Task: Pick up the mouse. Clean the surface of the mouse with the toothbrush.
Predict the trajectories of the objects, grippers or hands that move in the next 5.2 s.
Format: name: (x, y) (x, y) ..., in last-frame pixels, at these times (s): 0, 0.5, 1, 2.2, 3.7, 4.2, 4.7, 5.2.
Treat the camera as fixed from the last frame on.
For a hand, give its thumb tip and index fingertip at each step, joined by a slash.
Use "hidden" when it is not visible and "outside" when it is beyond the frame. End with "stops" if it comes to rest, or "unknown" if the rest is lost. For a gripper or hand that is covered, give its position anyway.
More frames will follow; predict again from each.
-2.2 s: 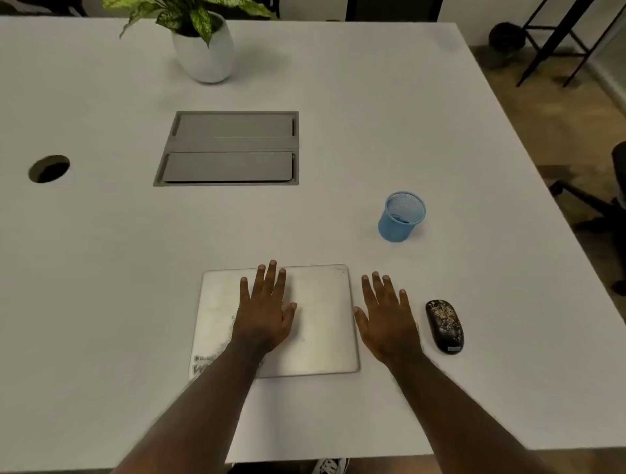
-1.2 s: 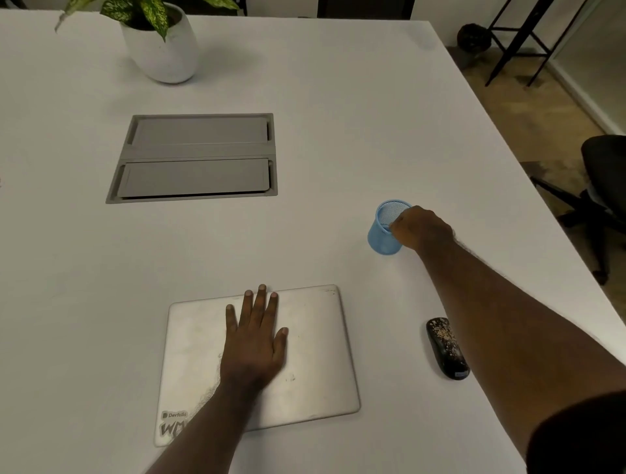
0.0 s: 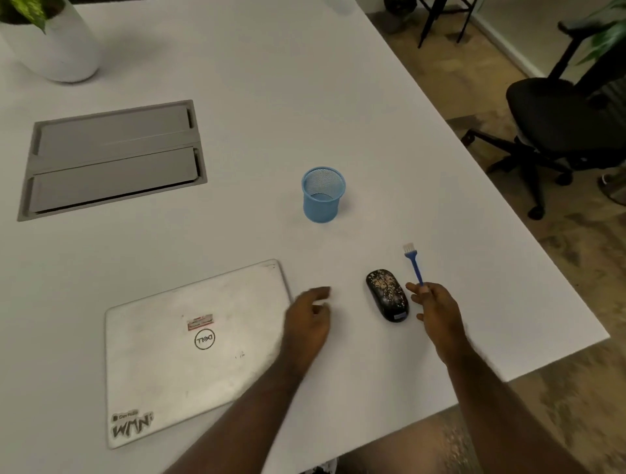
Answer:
small blue toothbrush with white bristles: (417, 270) (401, 267) (417, 269) outside hidden hidden hidden hidden
black computer mouse: (387, 294) (386, 295) (397, 297) outside outside outside outside outside
left hand: (325, 309)/(330, 292) (369, 301)/(382, 298) (385, 299)/(385, 291) outside/(481, 459) outside outside outside outside
right hand: (424, 288)/(414, 286) (411, 286)/(400, 284) (425, 291)/(414, 287) outside unknown

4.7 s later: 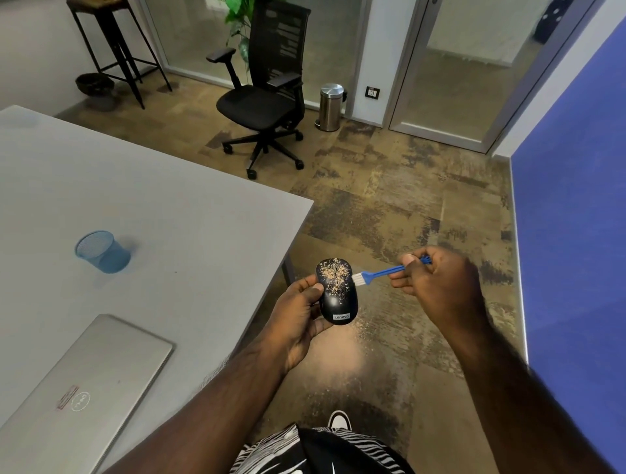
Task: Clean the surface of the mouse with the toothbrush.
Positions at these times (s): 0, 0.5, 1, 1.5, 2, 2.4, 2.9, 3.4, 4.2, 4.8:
small blue toothbrush with white bristles: (391, 271) (395, 260) (392, 253) (391, 249) (400, 254) (417, 255) (418, 268) (431, 258) (431, 239) (407, 243)
black computer mouse: (336, 291) (344, 297) (349, 303) (352, 304) (353, 304) (355, 300) (368, 293) (378, 290) (389, 290) (395, 293)
left hand: (324, 289)/(337, 278) (330, 294)/(339, 284) (334, 299)/(342, 288) (337, 299)/(344, 287) (338, 299)/(345, 287) (342, 294)/(349, 284) (355, 289)/(363, 279) (365, 285)/(371, 276) (376, 286)/(378, 275) (383, 288)/(384, 277)
right hand: (408, 255)/(401, 261) (413, 245)/(405, 250) (407, 237)/(401, 244) (400, 233)/(397, 241) (413, 239)/(408, 244) (436, 241)/(430, 239) (434, 252)/(426, 253) (447, 243)/(441, 243) (446, 224)/(438, 224) (416, 227)/(411, 232)

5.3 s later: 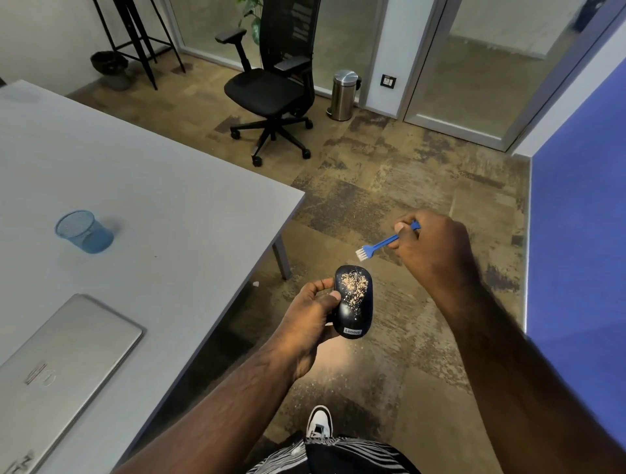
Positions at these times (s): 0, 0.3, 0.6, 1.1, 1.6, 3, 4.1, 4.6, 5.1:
small blue toothbrush with white bristles: (387, 240) (394, 246) (398, 246) (414, 244) (384, 288) (410, 265) (419, 264) (417, 269) (407, 282)
black computer mouse: (353, 301) (352, 301) (351, 299) (342, 288) (346, 283) (353, 283) stops
left hand: (339, 295)/(343, 283) (338, 294)/(343, 283) (338, 294)/(343, 282) (328, 285)/(343, 279) (329, 277)/(353, 276) (337, 276)/(361, 275) stops
right hand: (399, 224)/(394, 227) (408, 229)/(404, 232) (412, 230)/(406, 234) (434, 227)/(426, 227) (402, 274)/(393, 273) (429, 251)/(421, 248) (436, 254)/(430, 248) (436, 257)/(428, 252) (427, 267)/(417, 263)

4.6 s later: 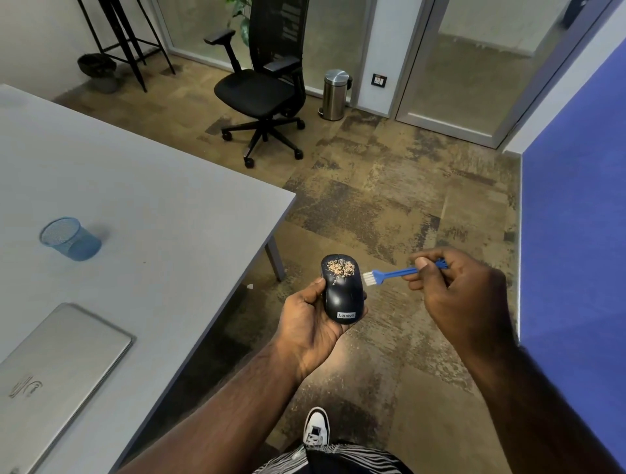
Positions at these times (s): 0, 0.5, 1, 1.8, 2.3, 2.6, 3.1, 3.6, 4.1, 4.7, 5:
small blue toothbrush with white bristles: (404, 272) (394, 286) (406, 257) (400, 249) (391, 248) (391, 249) (367, 265) (372, 256) (410, 239) (404, 253) (405, 251)
black computer mouse: (342, 288) (344, 288) (348, 293) (351, 298) (357, 302) (357, 304) (362, 307) (363, 309) (352, 301) stops
left hand: (327, 282)/(350, 278) (328, 280)/(351, 277) (331, 285)/(356, 284) (338, 289)/(357, 285) (342, 293)/(361, 286) (345, 296)/(362, 288) (348, 296)/(367, 285) (350, 303)/(370, 291) (340, 293)/(357, 287) stops
right hand: (423, 259)/(415, 254) (414, 270)/(404, 266) (423, 241)/(415, 239) (416, 233)/(410, 233) (402, 232)/(396, 232) (404, 231)/(398, 232) (378, 244)/(372, 244) (383, 237)/(379, 240) (427, 227)/(419, 227) (420, 236)/(414, 238) (424, 232)/(415, 233)

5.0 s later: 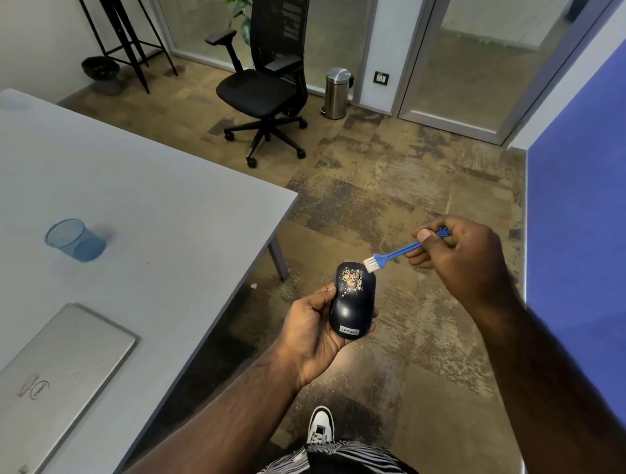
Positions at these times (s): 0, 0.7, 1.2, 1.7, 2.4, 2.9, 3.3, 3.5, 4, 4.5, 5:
small blue toothbrush with white bristles: (406, 249) (394, 266) (400, 245) (402, 253) (417, 259) (375, 291) (366, 276) (371, 257) (368, 282) (373, 302) (381, 269)
left hand: (339, 290)/(360, 286) (338, 287)/(362, 286) (341, 290)/(361, 285) (342, 289)/(363, 286) (337, 286)/(360, 284) (332, 281)/(363, 282) (336, 287)/(365, 284) (339, 289)/(367, 287) (333, 284)/(364, 282) (330, 278)/(361, 276) (336, 282)/(366, 283)
right hand: (425, 230)/(416, 232) (410, 245)/(403, 248) (415, 228)/(408, 229) (417, 236)/(408, 237) (435, 242)/(424, 239) (391, 275)/(381, 275) (380, 263)/(375, 263) (384, 246)/(380, 247) (384, 273)/(377, 269) (387, 293)/(379, 290) (398, 254)/(390, 256)

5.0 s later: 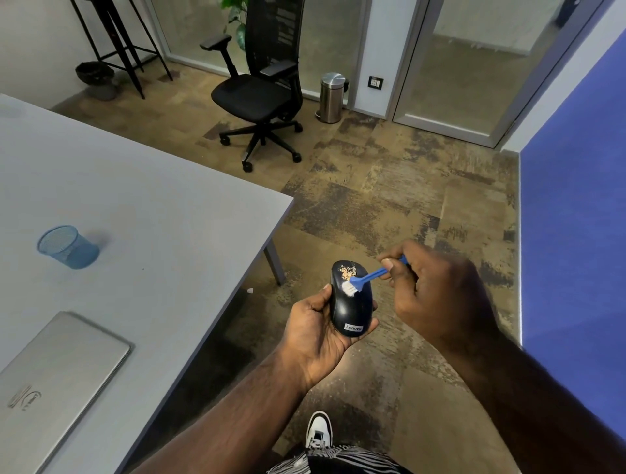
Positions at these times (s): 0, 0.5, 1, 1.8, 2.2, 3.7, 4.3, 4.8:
small blue toothbrush with white bristles: (376, 275) (385, 258) (384, 259) (385, 258) (384, 263) (406, 265) (397, 273) (408, 251)
right hand: (392, 259)/(385, 261) (401, 245)/(396, 244) (399, 244)/(392, 243) (398, 242)/(391, 241) (395, 242)/(388, 244) (419, 243)/(411, 243) (415, 252)/(405, 254) (428, 237)/(420, 235)

